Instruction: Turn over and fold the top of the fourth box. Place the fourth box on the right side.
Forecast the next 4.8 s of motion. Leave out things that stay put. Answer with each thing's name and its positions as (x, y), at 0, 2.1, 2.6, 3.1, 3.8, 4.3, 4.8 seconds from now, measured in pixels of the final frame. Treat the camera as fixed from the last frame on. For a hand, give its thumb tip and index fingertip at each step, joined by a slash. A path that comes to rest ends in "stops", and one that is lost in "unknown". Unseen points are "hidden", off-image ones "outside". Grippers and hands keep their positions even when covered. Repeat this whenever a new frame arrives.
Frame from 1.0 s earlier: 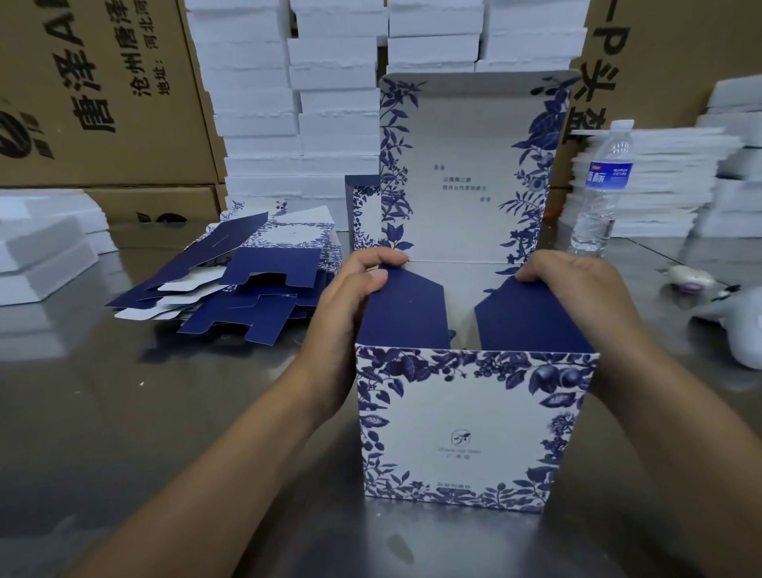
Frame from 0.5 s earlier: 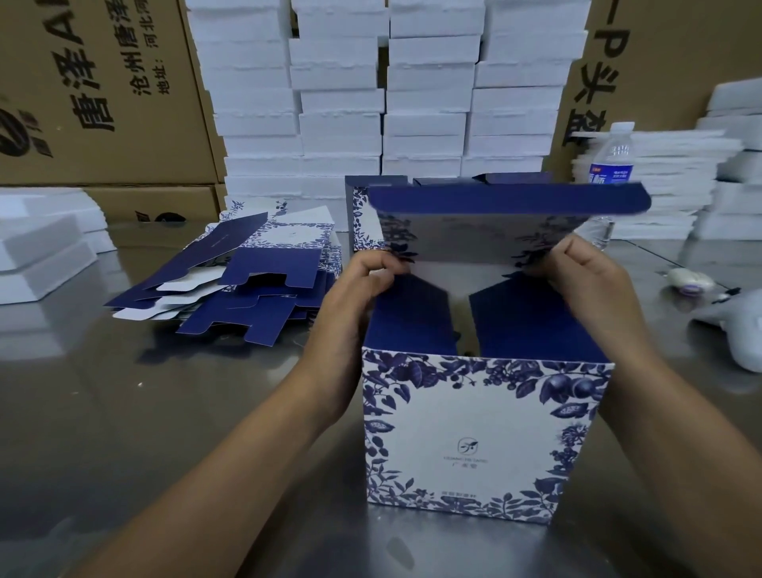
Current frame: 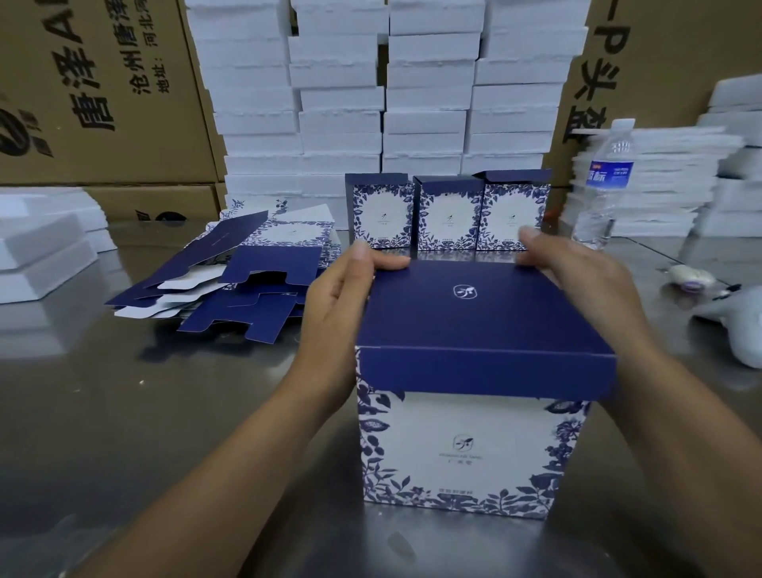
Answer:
navy and white floral gift box: (474, 384) (472, 404) (477, 405) (489, 368) (430, 328) stops
left hand: (370, 240)/(413, 267) (396, 256)/(385, 280) (369, 243)/(372, 278) (423, 237)/(452, 259) (428, 286)/(431, 272) (422, 281)/(426, 273) (400, 267)/(408, 262)
right hand: (517, 228)/(517, 266) (490, 258)/(483, 274) unknown

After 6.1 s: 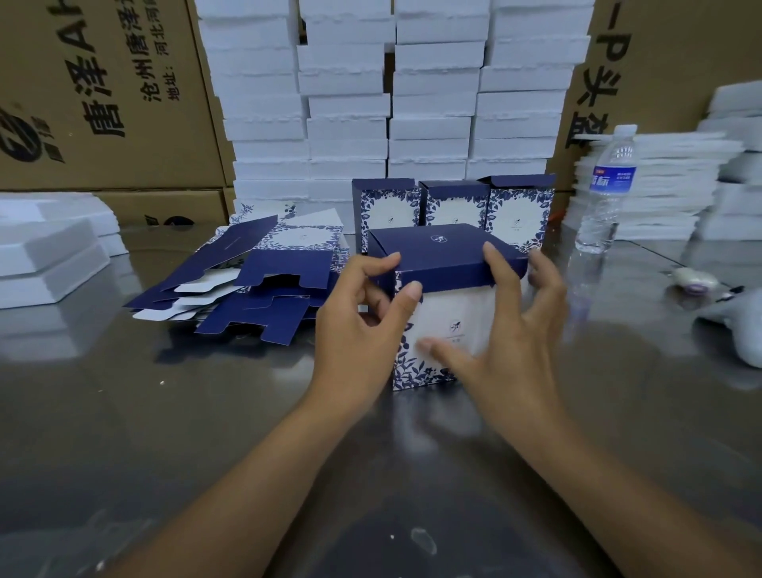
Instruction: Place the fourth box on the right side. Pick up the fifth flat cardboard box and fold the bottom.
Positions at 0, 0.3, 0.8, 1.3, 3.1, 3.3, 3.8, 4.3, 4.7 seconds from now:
navy and white floral gift box: (443, 303) (451, 294) (483, 246) hidden (521, 149) stops
navy and white floral folding carton: (262, 250) (262, 250) (262, 250) (262, 250) hidden hidden hidden (454, 281) (469, 273)
left hand: (414, 282)/(404, 260) (441, 298)/(435, 255) (423, 299)/(435, 300) unknown
right hand: (418, 337)/(488, 245) (401, 348)/(515, 239) (449, 285)/(550, 193) unknown

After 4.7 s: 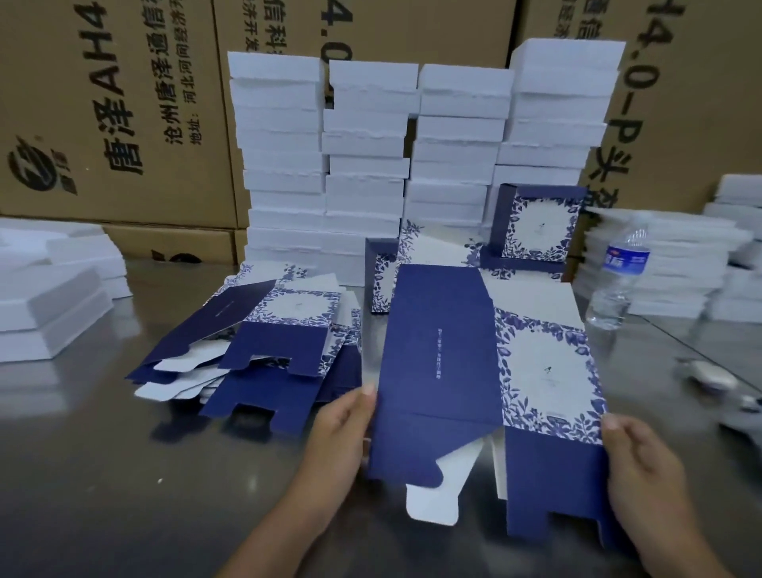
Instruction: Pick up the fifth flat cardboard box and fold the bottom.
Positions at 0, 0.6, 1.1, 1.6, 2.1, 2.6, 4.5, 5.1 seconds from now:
navy and white floral folding carton: (494, 375) (471, 372) (449, 400) (445, 420) (446, 448) (450, 472) (470, 488) (473, 482)
left hand: (375, 380)/(403, 405) (356, 394)/(336, 434) (341, 386)/(365, 420) (333, 392)/(352, 424) (336, 390)/(366, 410) (335, 384)/(365, 408) (394, 426)/(383, 425) (343, 384)/(355, 422)
right hand: (602, 416)/(585, 424) (588, 413)/(571, 427) (563, 417)/(556, 448) (559, 424)/(557, 453) (554, 419)/(551, 450) (557, 419)/(564, 454) (582, 397)/(557, 413) (566, 408)/(550, 432)

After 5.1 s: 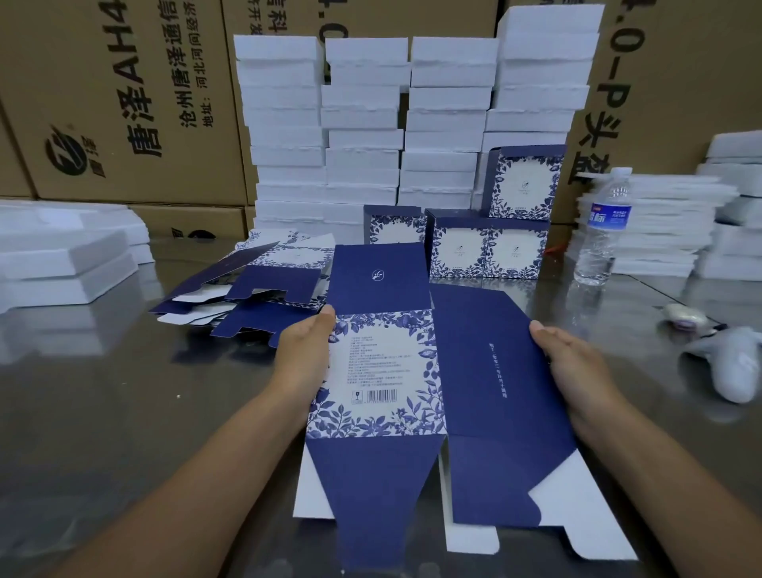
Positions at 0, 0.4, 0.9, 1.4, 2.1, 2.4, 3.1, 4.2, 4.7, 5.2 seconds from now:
navy and white floral folding carton: (438, 381) (446, 365) (436, 359) (428, 339) (430, 321) (445, 311) (437, 316) (458, 326) (428, 318) (425, 315)
left hand: (328, 302)/(338, 333) (336, 304)/(346, 340) (331, 307)/(343, 337) (328, 308)/(339, 340) (335, 307)/(356, 325) (347, 309)/(371, 339) (340, 312)/(354, 333) (390, 387)/(395, 305) (399, 357)/(383, 303) (384, 322)/(374, 293)
right hand: (523, 321)/(508, 341) (528, 321)/(526, 357) (522, 325)/(516, 360) (520, 325)/(497, 356) (520, 328)/(501, 360) (535, 321)/(515, 349) (520, 326)/(511, 366) (512, 319)/(498, 311) (500, 317)/(461, 330) (494, 320)/(471, 345)

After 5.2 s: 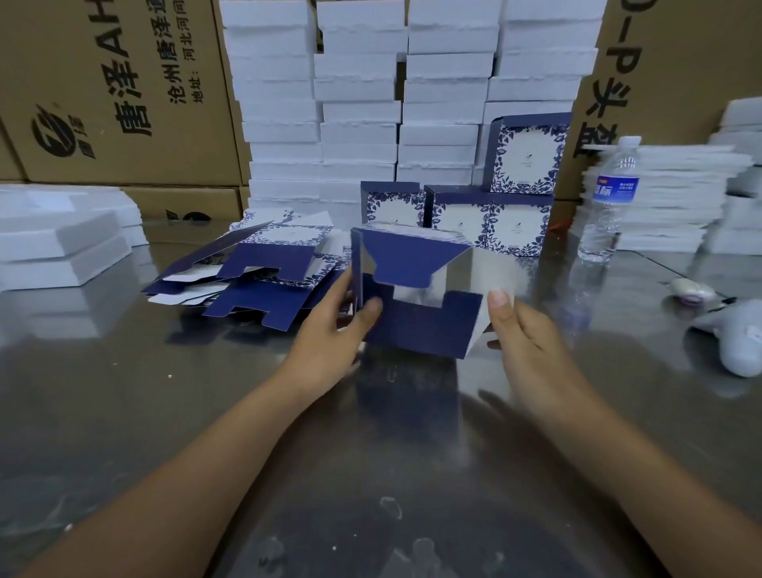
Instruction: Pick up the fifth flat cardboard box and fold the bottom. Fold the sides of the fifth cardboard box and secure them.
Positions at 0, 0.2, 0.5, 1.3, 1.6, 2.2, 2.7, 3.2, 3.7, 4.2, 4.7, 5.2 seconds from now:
navy and white floral folding carton: (421, 290) (419, 287) (423, 275) (431, 261) (461, 247) (461, 258) (436, 261) (449, 264) (434, 267) (433, 303) (419, 311) (429, 311)
left hand: (379, 298)/(369, 269) (365, 290)/(378, 282) (355, 277)/(369, 306) (400, 303)/(400, 345) (408, 306)/(391, 341) (437, 316)/(426, 357) (438, 325)/(428, 357) (407, 309)/(387, 343) (381, 302)/(364, 337) (398, 304)/(381, 219) (391, 261)/(375, 263) (407, 276)/(397, 274)
right hand: (493, 292)/(470, 321) (454, 321)/(466, 267) (465, 313)/(475, 333) (470, 305)/(467, 343) (458, 306)/(469, 349) (439, 314)/(470, 363) (449, 312)/(476, 355) (465, 305)/(488, 348) (470, 305)/(491, 353) (440, 318)/(495, 232) (460, 306)/(478, 298) (484, 300)/(507, 337)

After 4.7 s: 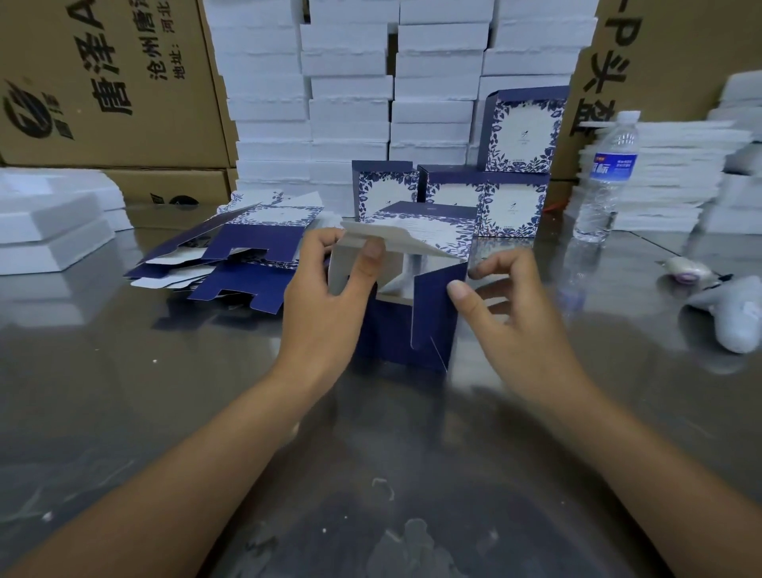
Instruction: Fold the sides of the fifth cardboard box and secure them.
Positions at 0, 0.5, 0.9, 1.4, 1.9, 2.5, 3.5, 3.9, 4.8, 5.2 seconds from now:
navy and white floral folding carton: (411, 288) (422, 288) (418, 289) (422, 291) (420, 288) (418, 286) (410, 288) (430, 302) (450, 306) (448, 304)
left hand: (380, 234)/(365, 239) (397, 250)/(387, 251) (384, 235)/(378, 257) (392, 239)/(385, 262) (395, 242)/(387, 257) (395, 241)/(382, 250) (361, 216)/(357, 250) (383, 236)/(388, 256) (402, 273)/(363, 309) (401, 278)/(362, 311)
right hand: (453, 283)/(473, 275) (478, 276)/(503, 315) (470, 280)/(504, 321) (474, 274)/(508, 317) (460, 291)/(495, 331) (450, 328)/(490, 363) (442, 317)/(474, 302) (460, 265)/(458, 255) (476, 241)/(486, 274) (469, 248)/(469, 263)

